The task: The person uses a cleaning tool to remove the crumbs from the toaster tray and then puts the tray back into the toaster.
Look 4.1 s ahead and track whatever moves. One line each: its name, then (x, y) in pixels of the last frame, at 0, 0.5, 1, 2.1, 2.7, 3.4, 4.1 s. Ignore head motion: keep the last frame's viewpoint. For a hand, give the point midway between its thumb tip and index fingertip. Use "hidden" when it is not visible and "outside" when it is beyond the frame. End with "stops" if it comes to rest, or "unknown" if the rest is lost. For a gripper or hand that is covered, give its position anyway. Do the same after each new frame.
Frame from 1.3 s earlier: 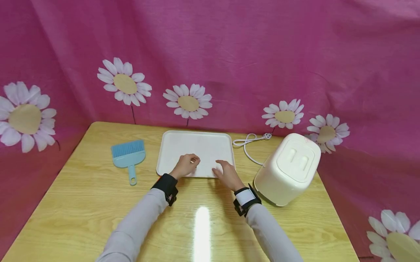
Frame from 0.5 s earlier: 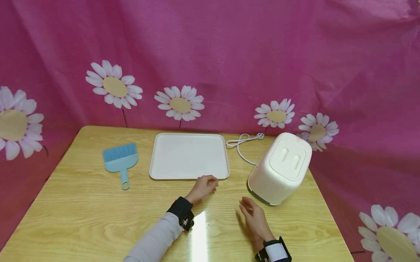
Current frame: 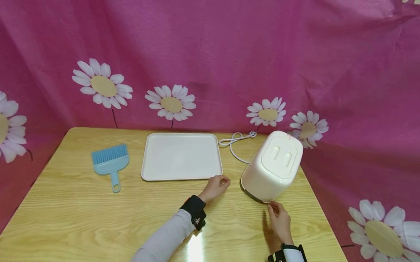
cream toaster: (272, 167) (272, 167) (273, 167) (268, 174) stops
left hand: (232, 179) (240, 170) (249, 163) (244, 171) (237, 188) (242, 199) (240, 198)
right hand: (270, 200) (297, 178) (292, 168) (285, 178) (284, 180) unknown

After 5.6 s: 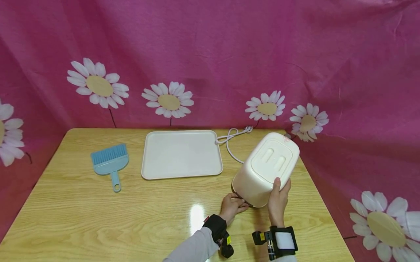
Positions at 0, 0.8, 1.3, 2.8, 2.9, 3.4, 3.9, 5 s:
metal crumb tray: hidden (243, 200) (243, 201) (241, 204) (241, 204) (238, 207) (236, 209) (232, 212)
left hand: (244, 196) (243, 195) (244, 195) (239, 204) (238, 205) (236, 208) (233, 213) (225, 217)

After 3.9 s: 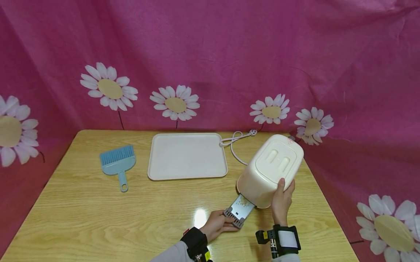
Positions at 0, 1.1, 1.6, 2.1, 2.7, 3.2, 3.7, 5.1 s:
metal crumb tray: (240, 210) (236, 212) (231, 213) (227, 216) (214, 213) (199, 198) (179, 186) (178, 170)
left hand: (237, 214) (229, 217) (221, 217) (213, 222) (201, 219) (189, 207) (173, 198) (178, 186)
right hand: (288, 175) (288, 176) (288, 175) (288, 176) (288, 175) (288, 175) (287, 191) (200, 185)

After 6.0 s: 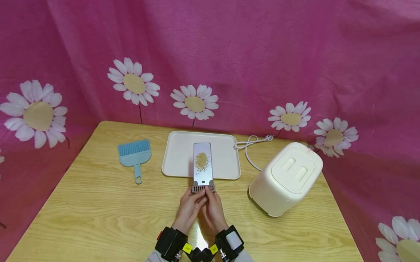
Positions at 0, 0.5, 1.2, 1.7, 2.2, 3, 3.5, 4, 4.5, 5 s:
metal crumb tray: (203, 167) (204, 168) (205, 168) (211, 170) (223, 172) (226, 172) (226, 168) stops
small blue brush: (135, 157) (135, 157) (135, 157) (135, 157) (135, 157) (135, 156) (136, 158) (133, 156) (130, 154) (139, 148)
left hand: (204, 185) (206, 186) (212, 190) (213, 192) (173, 181) (144, 174) (144, 175) unknown
right hand: (208, 181) (210, 183) (214, 182) (223, 181) (239, 179) (244, 178) (243, 173) stops

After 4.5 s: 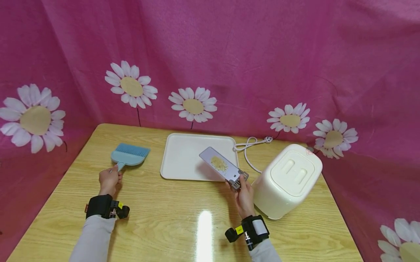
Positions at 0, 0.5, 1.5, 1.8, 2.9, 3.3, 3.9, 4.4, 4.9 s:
small blue brush: (129, 157) (137, 151) (192, 154) (203, 159) (197, 161) (193, 159) (187, 157) (183, 156) (181, 155)
left hand: (124, 166) (126, 161) (175, 150) (185, 153) (180, 155) (176, 154) (170, 153) (167, 152) (165, 152)
right hand: (240, 172) (241, 172) (238, 165) (236, 165) (239, 165) (240, 166) stops

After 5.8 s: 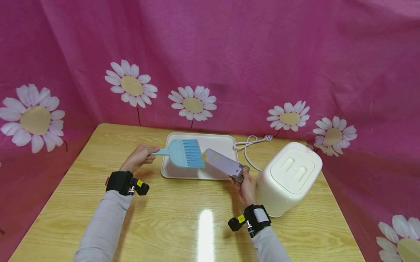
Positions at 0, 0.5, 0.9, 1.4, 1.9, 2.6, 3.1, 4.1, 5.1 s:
metal crumb tray: (225, 165) (229, 168) (237, 172) (236, 173) (231, 170) (226, 168) (224, 166) stops
small blue brush: (182, 153) (204, 160) (213, 165) (213, 167) (207, 164) (201, 161) (196, 159) (188, 156) (183, 156)
left hand: (164, 151) (187, 152) (196, 156) (196, 157) (191, 154) (185, 152) (180, 151) (172, 150) (168, 149)

